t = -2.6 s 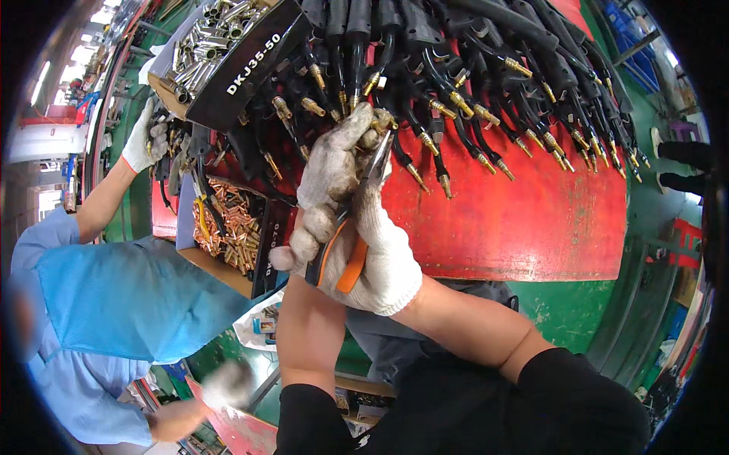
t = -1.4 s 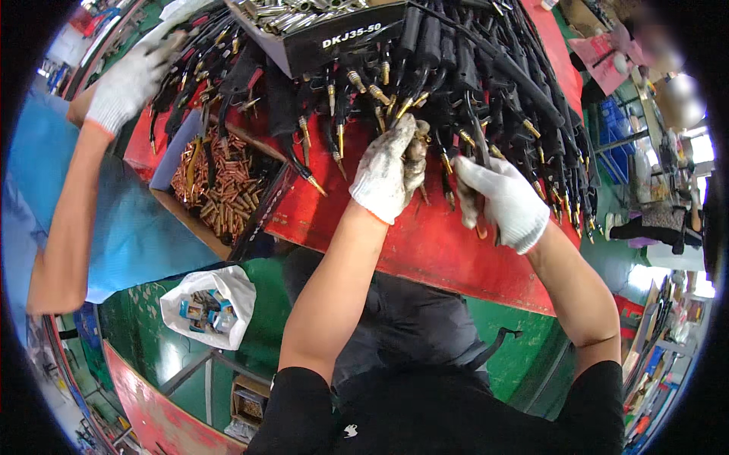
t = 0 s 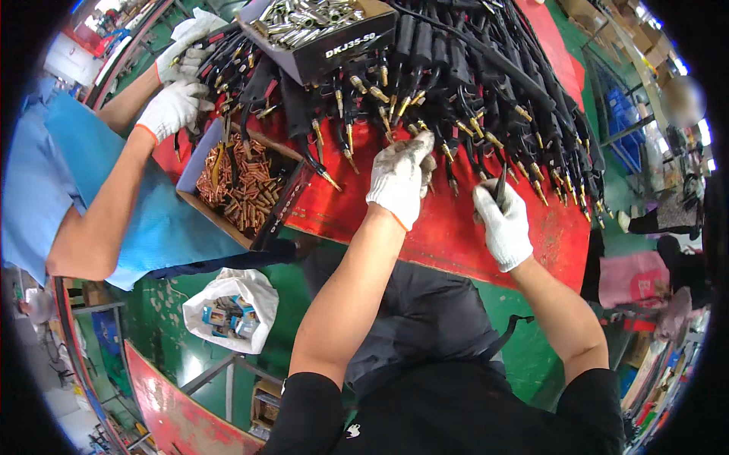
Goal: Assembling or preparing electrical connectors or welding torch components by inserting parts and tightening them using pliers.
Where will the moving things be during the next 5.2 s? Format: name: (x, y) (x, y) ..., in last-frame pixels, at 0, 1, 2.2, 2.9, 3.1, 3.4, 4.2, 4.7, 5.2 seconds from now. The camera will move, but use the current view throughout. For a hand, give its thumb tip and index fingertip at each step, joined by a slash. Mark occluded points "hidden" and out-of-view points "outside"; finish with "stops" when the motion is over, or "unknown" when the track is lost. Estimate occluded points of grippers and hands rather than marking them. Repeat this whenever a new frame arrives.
orange-handled pliers: (499, 196) (484, 233) (482, 235) (481, 234) (482, 234) (482, 230) (502, 188) (500, 180) (496, 169)
left hand: (428, 134)/(430, 145) (404, 133)/(413, 149) (406, 129)/(416, 142) (404, 131)/(416, 141) (407, 141)/(418, 151) (353, 199)/(361, 201) (235, 407)/(248, 409) outside/(247, 447) (263, 271)/(256, 259)
right hand: (480, 189)/(478, 190) (464, 233)/(470, 223) (462, 232)/(467, 222) (462, 232)/(467, 221) (462, 232)/(467, 220) (463, 231)/(468, 219) (487, 189)/(501, 166) (506, 194)/(508, 188) (476, 178)/(470, 171)

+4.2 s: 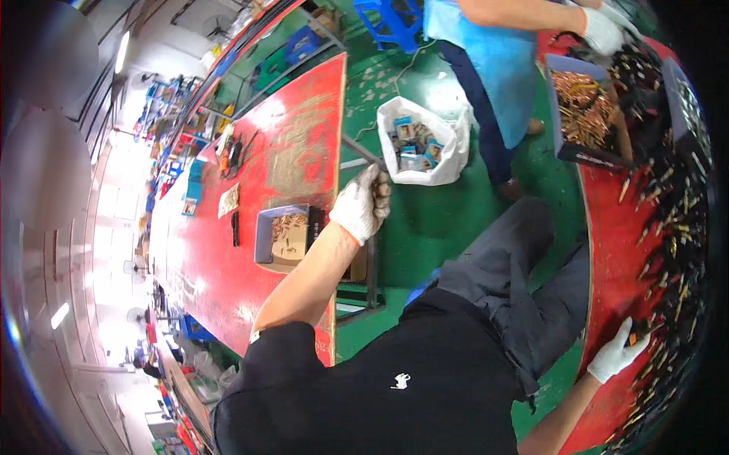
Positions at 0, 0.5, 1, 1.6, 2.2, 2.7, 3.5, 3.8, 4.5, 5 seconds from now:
orange-handled pliers: (636, 333) (648, 322) (664, 307) (661, 289) (675, 309) (670, 292) (677, 286) (692, 305) (697, 234) (695, 223)
left hand: (378, 166)/(383, 180) (294, 200)/(301, 196) (542, 151)/(543, 141) (673, 215)/(674, 223) unknown
right hand: (634, 319)/(648, 325) (636, 336)/(637, 337) (659, 293)/(658, 287) (654, 289)/(650, 284) (665, 313)/(663, 312) (660, 299)/(659, 291) (672, 301)/(674, 302) (683, 305)/(679, 308) (691, 212)/(693, 220) (686, 211)/(686, 219)

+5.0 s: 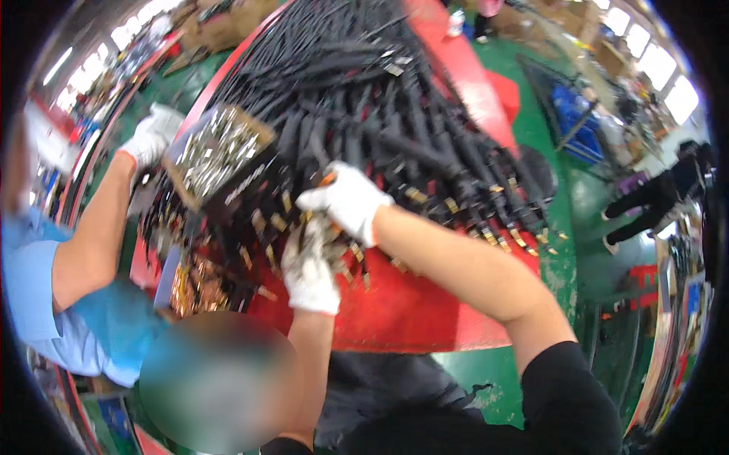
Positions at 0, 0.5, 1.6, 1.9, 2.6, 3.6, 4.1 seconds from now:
orange-handled pliers: (323, 179) (317, 166) (315, 166) (332, 192) (376, 258) (371, 251) (367, 251)
left hand: (314, 222)/(319, 216) (301, 214)/(317, 214) (296, 213)/(315, 216) (311, 213)/(327, 223) (311, 260)/(321, 264) (301, 217)/(303, 236) (298, 218)/(301, 243)
right hand: (305, 200)/(318, 192) (302, 198)/(313, 182) (298, 202)/(311, 185) (302, 204)/(308, 197) (375, 276)/(377, 274) (372, 271)/(375, 253) (372, 272)/(377, 260)

